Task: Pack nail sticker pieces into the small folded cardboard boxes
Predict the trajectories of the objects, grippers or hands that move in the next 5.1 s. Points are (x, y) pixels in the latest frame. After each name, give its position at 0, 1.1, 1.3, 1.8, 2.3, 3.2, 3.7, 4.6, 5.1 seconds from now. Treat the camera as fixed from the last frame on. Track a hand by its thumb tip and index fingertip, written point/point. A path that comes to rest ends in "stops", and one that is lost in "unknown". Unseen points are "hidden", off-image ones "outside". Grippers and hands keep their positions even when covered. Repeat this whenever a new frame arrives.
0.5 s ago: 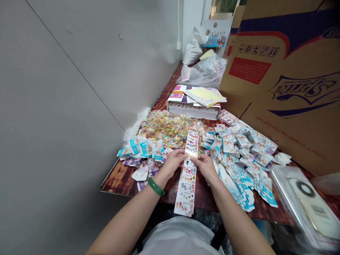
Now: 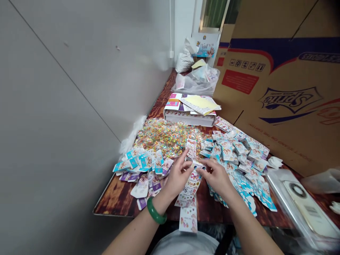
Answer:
folded nail sticker strip: (195, 169) (192, 164) (189, 167) (196, 167) (202, 171) (194, 162) (191, 164) (191, 169) (197, 162)
small blue and white cardboard box: hidden hidden hidden hidden hidden hidden hidden (163, 163) (184, 174)
tiny clear packet of colorful beads: hidden hidden hidden hidden hidden (191, 160) (192, 163) (193, 170) (198, 163)
left hand: (194, 167)/(188, 149) (192, 169)/(190, 172) (189, 164)/(188, 165) (181, 155)/(182, 158) (178, 154)/(180, 154) (187, 163)/(190, 164) (187, 174)/(191, 171) (165, 161)/(165, 163) (184, 167)/(187, 164)
right hand: (198, 169)/(197, 163) (197, 157)/(195, 163) (190, 162)/(190, 165) (197, 167)/(196, 170) (201, 171)/(200, 172) (193, 161)/(195, 164) (190, 166)/(187, 166) (191, 170)/(190, 173) (195, 161)/(194, 164)

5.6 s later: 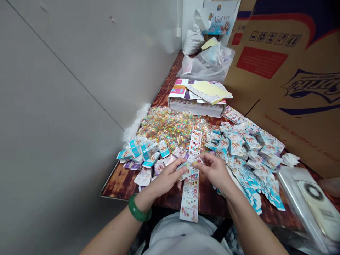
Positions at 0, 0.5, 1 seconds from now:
left hand: (188, 168)/(190, 165) (183, 162)/(186, 170) (181, 158)/(184, 165)
right hand: (194, 164)/(193, 162) (188, 163)/(191, 164) (184, 162)/(185, 163)

